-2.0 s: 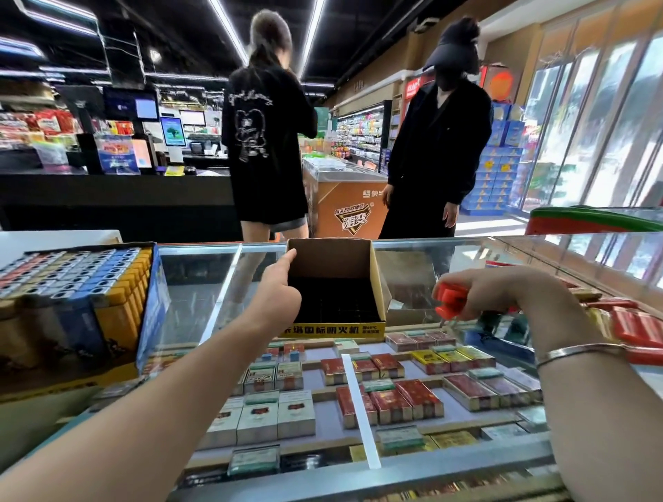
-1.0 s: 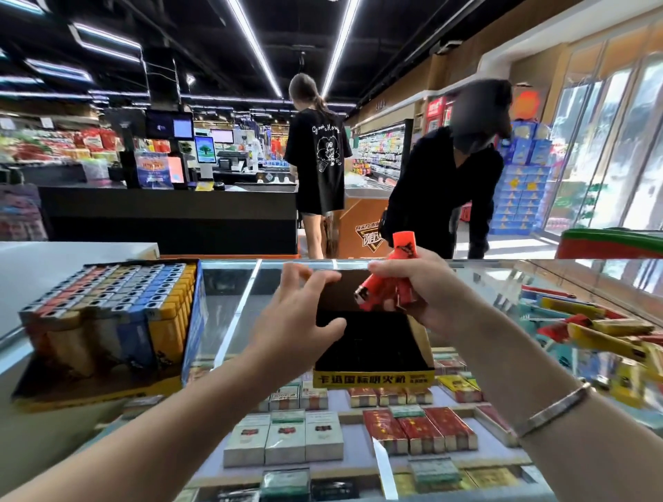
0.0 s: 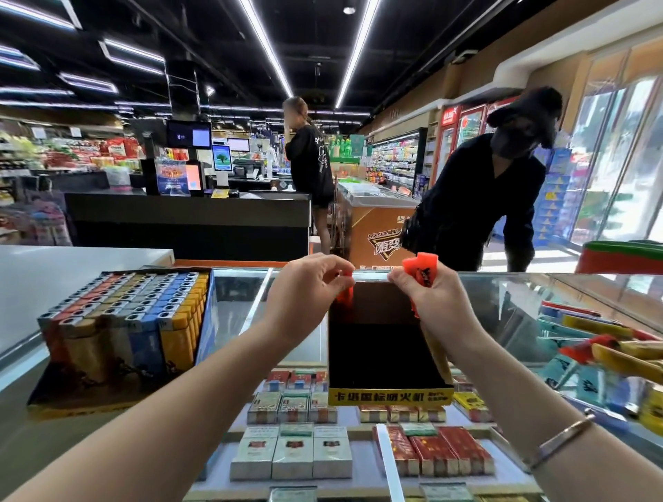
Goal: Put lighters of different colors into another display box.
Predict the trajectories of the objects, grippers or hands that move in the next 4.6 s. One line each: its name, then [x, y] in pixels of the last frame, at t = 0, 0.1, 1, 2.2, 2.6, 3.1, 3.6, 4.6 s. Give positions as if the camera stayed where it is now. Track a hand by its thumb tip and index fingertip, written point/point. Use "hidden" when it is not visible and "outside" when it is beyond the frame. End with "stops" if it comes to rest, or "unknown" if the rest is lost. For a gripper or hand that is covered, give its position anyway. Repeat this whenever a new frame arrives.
red lighter: [413, 279] [408, 282] [416, 278] [351, 292] [338, 308] [337, 310] [348, 312] [373, 316]
red lighter: [427, 277] [422, 281] [436, 275] [438, 289] [428, 297] [425, 302] [408, 293] [340, 305]
left hand: [352, 278]/[355, 267] [356, 287]/[358, 276] [340, 292]/[349, 285] [350, 276]/[351, 254] [345, 295]/[349, 274] [337, 292]/[346, 281] [411, 331]/[411, 274] [348, 283]/[357, 273]
right hand: [390, 268]/[394, 280] [385, 272]/[388, 285] [403, 258]/[400, 276] [414, 263]/[402, 280] [404, 273]/[391, 288] [415, 261]/[392, 292] [426, 249]/[384, 276] [403, 323]/[393, 298]

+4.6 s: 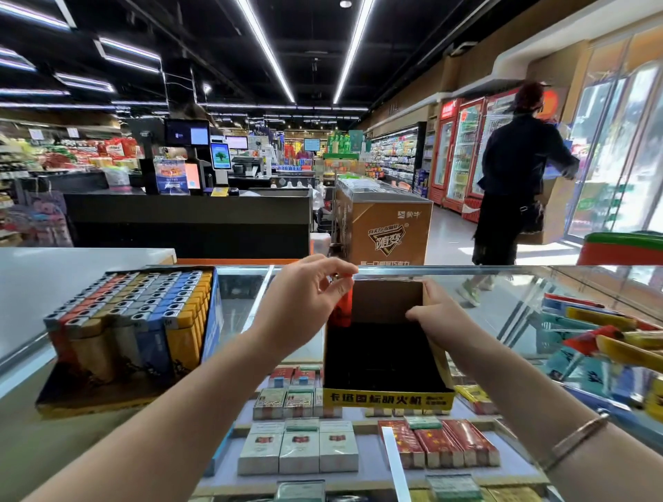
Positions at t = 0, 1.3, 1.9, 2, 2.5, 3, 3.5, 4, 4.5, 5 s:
yellow cardboard display box with black insert: [384, 346] [390, 346] [427, 359] [429, 360] [428, 360] [430, 359] [431, 357] [412, 356] [367, 361] [373, 359]
red lighter: [344, 301] [382, 315] stops
teal lighter: hidden hidden hidden hidden [556, 363] [547, 357] [501, 339] [481, 304] [380, 254] [367, 291]
teal lighter: hidden hidden hidden hidden hidden [573, 369] [519, 340] [496, 310] [472, 312] [442, 314]
blue lighter: hidden [635, 434] [635, 434] [635, 434] [599, 403] [573, 381] [554, 365] [491, 332] [407, 287] [387, 324]
blue lighter: hidden hidden [607, 408] [607, 408] hidden hidden hidden hidden [420, 289] [408, 313]
left hand: [352, 279]/[360, 268] [354, 310]/[350, 268] [392, 337]/[372, 271] [394, 337]/[373, 273] [395, 337]/[370, 274] [394, 340]/[369, 275] [394, 343]/[370, 275] [353, 336]/[366, 278] [329, 310]/[345, 288] [339, 275]/[358, 237]
right hand: [407, 318]/[397, 293] [426, 268]/[434, 243] [592, 401]/[562, 366] [579, 408]/[556, 381] [617, 357]/[588, 358] [599, 367]/[541, 343] [520, 359]/[524, 352] [491, 329]/[497, 325] [373, 273]/[370, 262] [358, 310]/[355, 294]

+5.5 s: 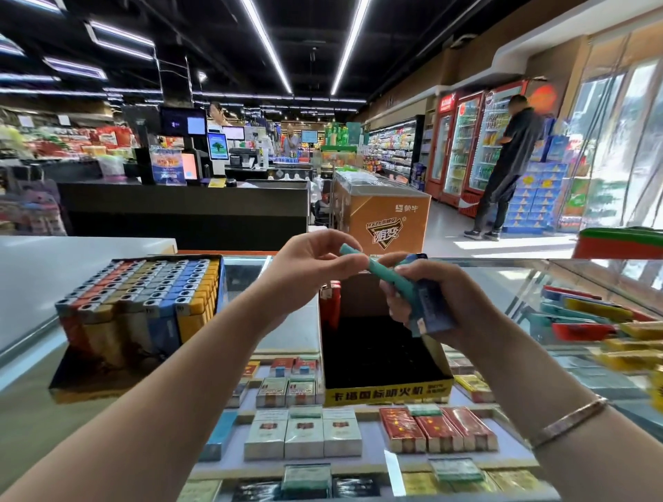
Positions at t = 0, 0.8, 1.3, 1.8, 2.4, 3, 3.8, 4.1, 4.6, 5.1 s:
yellow cardboard display box with black insert: [381, 344] [361, 350] [367, 354] [361, 352] [359, 352] [356, 347] [355, 346] [355, 346] [366, 347] [366, 347]
teal lighter: [375, 268] [383, 290] [396, 302] [387, 303] [382, 304] [336, 302] [338, 302] [338, 302] [340, 304] [343, 308]
teal lighter: [413, 304] hidden hidden hidden hidden hidden hidden hidden hidden [429, 285]
blue lighter: [431, 301] [428, 308] [426, 307] [424, 307] [424, 308] [425, 307] [423, 306] [432, 281] [410, 288] [407, 283]
blue lighter: [426, 305] [439, 310] [438, 309] [437, 309] [437, 308] [438, 308] [437, 309] [449, 281] [426, 294] [434, 311]
left hand: [368, 262]/[366, 256] [386, 281]/[385, 267] [404, 290]/[405, 277] [395, 281]/[398, 271] [385, 278]/[393, 273] [343, 271]/[350, 269] [339, 278]/[349, 272] [339, 282]/[345, 274] [385, 276]/[403, 234] [388, 285]/[389, 271]
right hand: [394, 277]/[375, 267] [400, 294]/[394, 291] [396, 292]/[398, 295] [392, 285]/[393, 291] [393, 287]/[394, 290] [394, 287]/[393, 288] [391, 284]/[393, 288] [408, 247]/[418, 259] [389, 248]/[381, 266] [392, 247]/[392, 272]

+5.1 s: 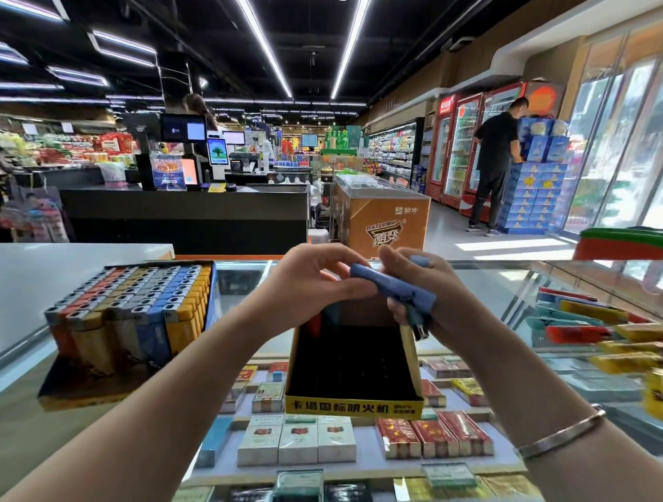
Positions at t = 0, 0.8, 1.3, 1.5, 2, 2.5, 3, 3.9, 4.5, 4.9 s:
teal lighter: [416, 290] [415, 297] [414, 297] [415, 295] [413, 272] [380, 269] [331, 307] [333, 307] [333, 306] [346, 301]
blue lighter: [393, 288] [356, 303] [353, 307] [351, 308] [355, 302] stops
blue lighter: [421, 316] [428, 295] [427, 294] [429, 294] [448, 278] [419, 298] [422, 290] [420, 303] [425, 292] [424, 271]
left hand: [375, 290]/[377, 275] [360, 292]/[364, 278] [355, 288]/[357, 278] [352, 292]/[361, 279] [361, 293]/[362, 264] [366, 261]/[374, 245] [344, 289]/[336, 288] [336, 285]/[349, 278] [332, 299]/[347, 282] [370, 302]/[367, 266]
right hand: [379, 252]/[380, 276] [397, 265]/[390, 262] [394, 267]/[387, 264] [399, 263]/[394, 259] [423, 238]/[425, 245] [385, 255]/[385, 268] [398, 247]/[394, 258] [388, 265]/[381, 277] [408, 237]/[396, 273] [434, 220]/[425, 250]

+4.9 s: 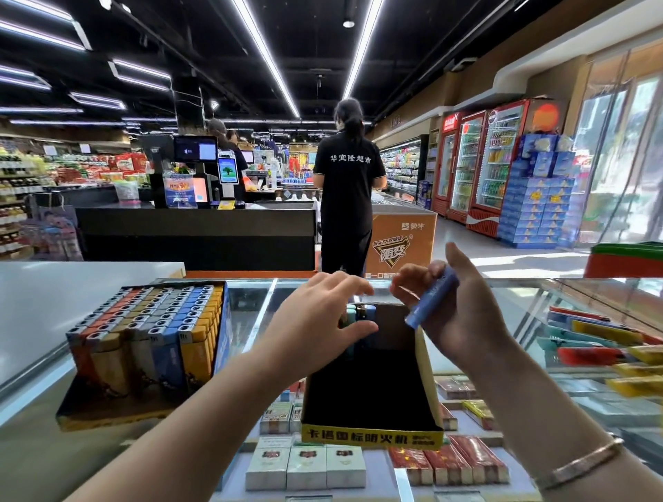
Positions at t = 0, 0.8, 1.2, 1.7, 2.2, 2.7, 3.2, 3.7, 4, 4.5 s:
yellow cardboard display box with black insert: [371, 377] [371, 377] [371, 377] [371, 378] [391, 369] [407, 367] [427, 374] [432, 372] stops
blue lighter: [432, 296] [370, 284] [365, 326] [366, 331] [423, 325] stops
yellow lighter: hidden hidden hidden hidden hidden [635, 391] [635, 391] [635, 391] [599, 372] [619, 379]
left hand: [379, 324]/[375, 287] [343, 268]/[355, 259] [369, 308]/[375, 301] [366, 317]/[381, 304] [361, 330]/[374, 286] [361, 339]/[369, 308] [386, 357]/[397, 319] [387, 353]/[373, 295] stops
right hand: [441, 242]/[432, 272] [417, 254]/[411, 266] [382, 312]/[379, 305] [382, 310]/[376, 306] [419, 317]/[400, 309] [442, 296]/[433, 290] [609, 347]/[601, 341] [650, 398]/[602, 369] [592, 381]/[581, 373] [643, 420]/[614, 388]

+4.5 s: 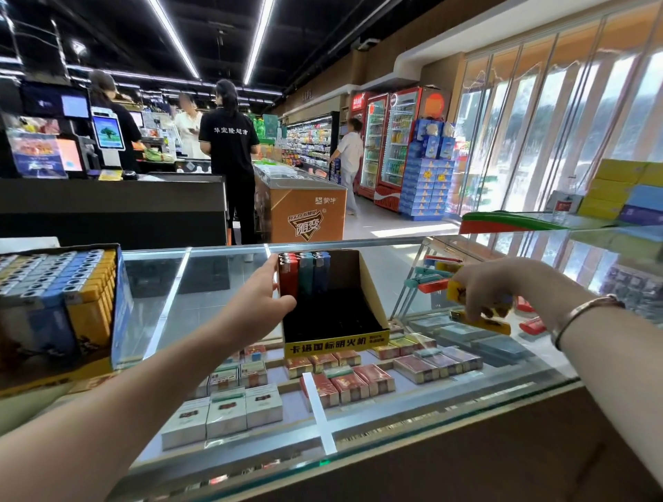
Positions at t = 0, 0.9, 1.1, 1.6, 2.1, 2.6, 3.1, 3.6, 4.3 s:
yellow cardboard display box with black insert: [330, 303] [294, 319] [291, 319] [291, 319] [291, 326] stops
yellow lighter: [455, 291] [311, 235] [270, 241] [274, 254] [296, 263] [298, 267] [296, 266] [299, 273] [295, 269]
pair of yellow lighters: [495, 304] [341, 222] [312, 229] [314, 237] [339, 253] stops
left hand: [293, 297]/[286, 251] [247, 293]/[260, 266] [270, 284]/[267, 247] [291, 257]/[294, 219] [309, 269]/[303, 250] [305, 254]/[309, 248] [298, 252]/[308, 251] [312, 254]/[319, 253] [298, 251]/[308, 245]
right hand: [472, 321]/[458, 304] [307, 222]/[311, 209] [275, 232]/[285, 219] [279, 226]/[288, 231] [311, 235]/[312, 244] stops

